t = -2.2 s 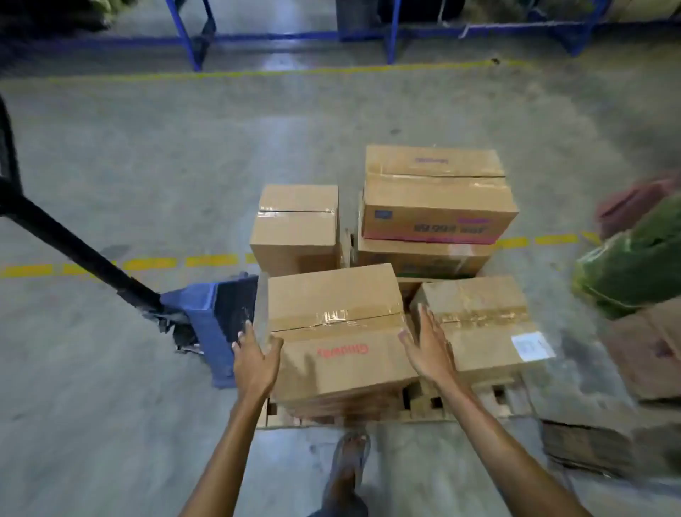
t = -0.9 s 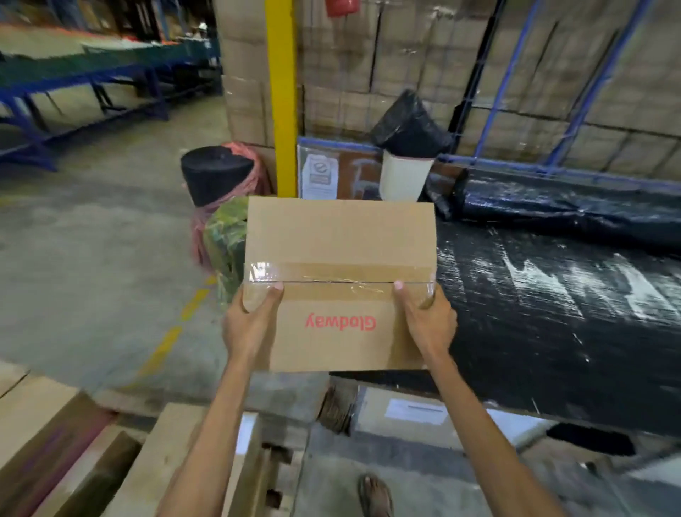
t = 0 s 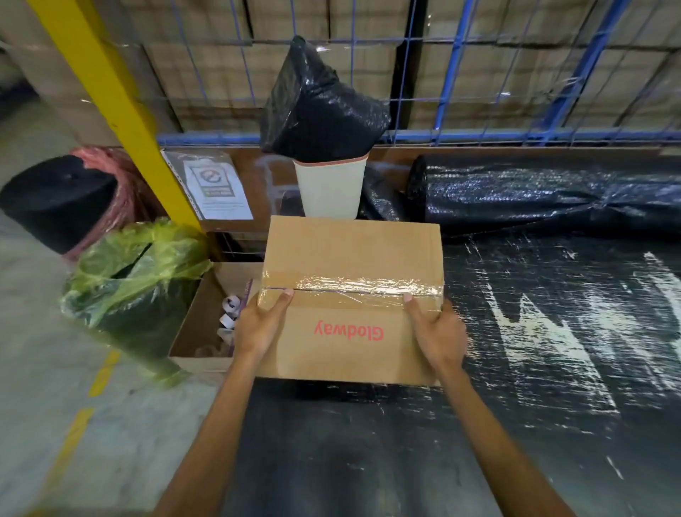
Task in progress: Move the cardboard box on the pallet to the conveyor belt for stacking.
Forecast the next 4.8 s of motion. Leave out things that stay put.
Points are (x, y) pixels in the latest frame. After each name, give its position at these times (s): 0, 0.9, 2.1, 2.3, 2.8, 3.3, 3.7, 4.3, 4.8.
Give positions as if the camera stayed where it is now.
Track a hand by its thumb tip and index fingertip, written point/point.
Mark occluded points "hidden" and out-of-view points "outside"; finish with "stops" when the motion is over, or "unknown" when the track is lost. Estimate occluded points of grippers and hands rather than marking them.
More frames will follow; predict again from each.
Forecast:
red-printed Glodway cardboard box: (351, 301) (337, 335) stops
red-printed Glodway cardboard box: hidden hidden outside outside hidden hidden (204, 320) (339, 245) (336, 260)
left hand: (287, 288)/(270, 291) outside outside unknown
right hand: (408, 292)/(428, 304) outside/(50, 477) outside outside unknown

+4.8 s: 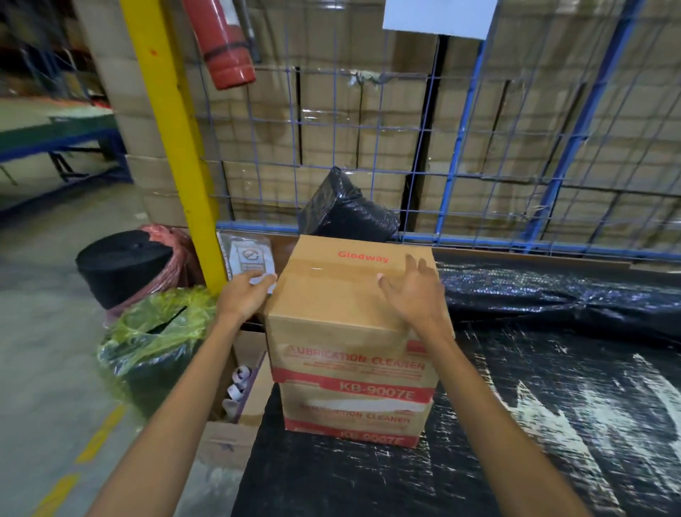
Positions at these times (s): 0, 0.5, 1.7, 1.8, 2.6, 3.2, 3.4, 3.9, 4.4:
red-printed Glodway cardboard box: (356, 314) (358, 367) stops
left hand: (276, 273)/(266, 276) outside unknown
right hand: (379, 275)/(410, 258) outside unknown

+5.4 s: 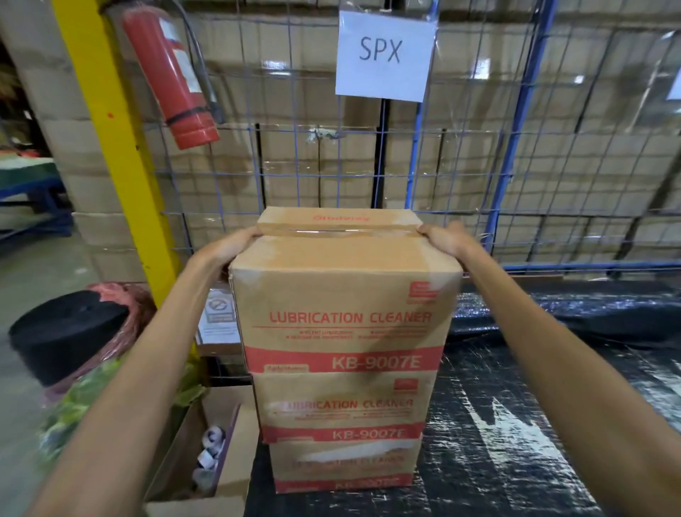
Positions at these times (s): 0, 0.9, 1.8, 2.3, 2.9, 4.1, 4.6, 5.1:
yellow-printed cardboard box with white label: outside outside outside outside outside (577, 434) (525, 379) (557, 399)

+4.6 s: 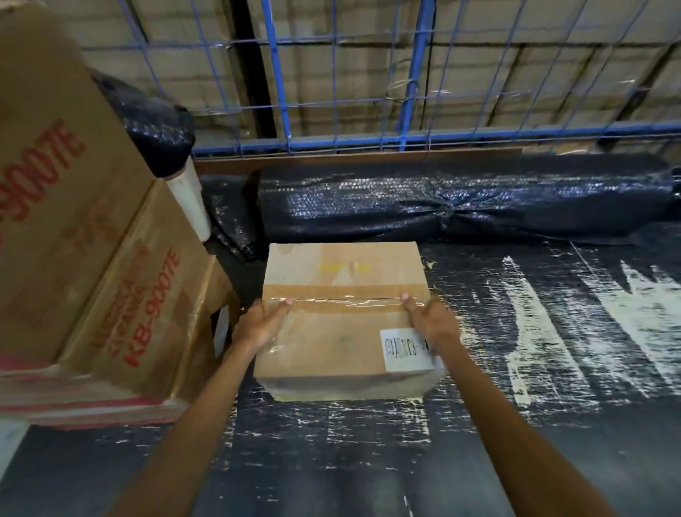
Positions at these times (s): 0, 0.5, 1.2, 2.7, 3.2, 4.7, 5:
yellow-printed cardboard box with white label: (346, 320) (355, 398) stops
yellow-printed cardboard box with white label: outside outside outside outside hidden (373, 306) (358, 266)
left hand: (291, 295)/(277, 310) (173, 507)/(167, 479) unknown
right hand: (402, 291)/(423, 305) (235, 483)/(269, 421) unknown

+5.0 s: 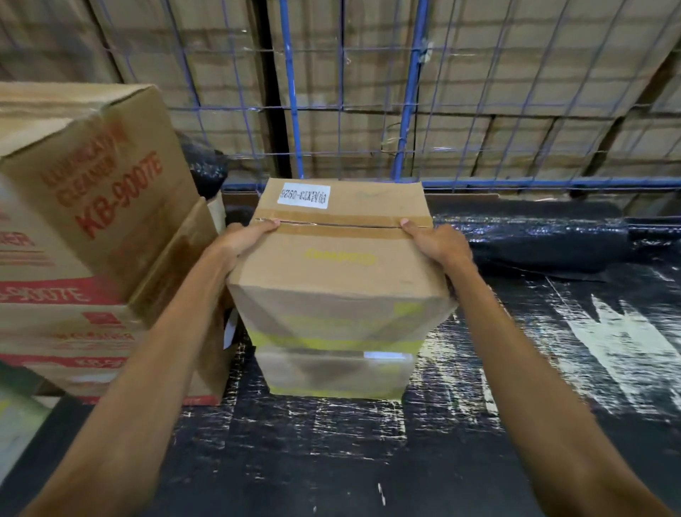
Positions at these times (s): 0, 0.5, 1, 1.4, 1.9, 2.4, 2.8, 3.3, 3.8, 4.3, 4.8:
yellow-printed cardboard box with white label: (340, 261) (341, 269) (348, 275) stops
left hand: (285, 222)/(267, 239) (270, 225)/(258, 237) (33, 475)/(23, 450) unknown
right hand: (403, 217)/(431, 236) (401, 225)/(435, 232) (140, 465)/(167, 407) unknown

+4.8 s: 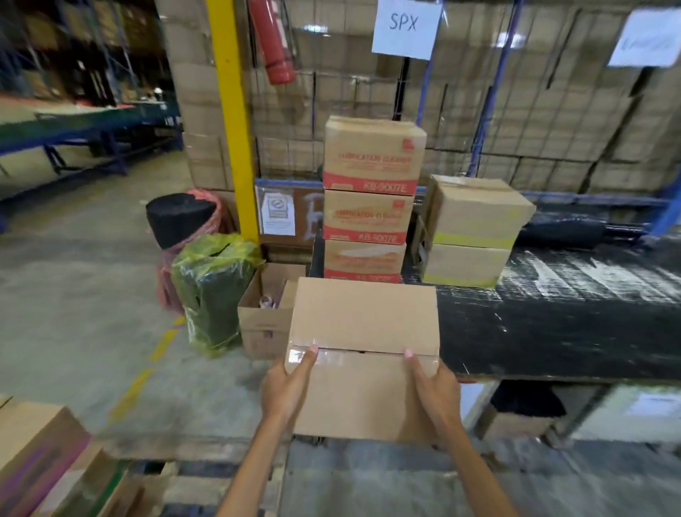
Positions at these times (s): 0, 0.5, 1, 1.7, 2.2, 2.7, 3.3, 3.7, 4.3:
small plain cardboard box: (362, 358) (363, 297) (376, 284) (372, 291) (374, 280) hidden hidden hidden hidden
left hand: (312, 344)/(306, 357) (332, 272)/(325, 288) (354, 258)/(346, 275) (350, 264)/(341, 285) (314, 279)/(303, 282) outside outside outside outside
right hand: (409, 353)/(417, 356) (394, 275)/(399, 297) (402, 259)/(410, 277) (398, 263)/(405, 282) (366, 263)/(381, 253) outside outside outside outside

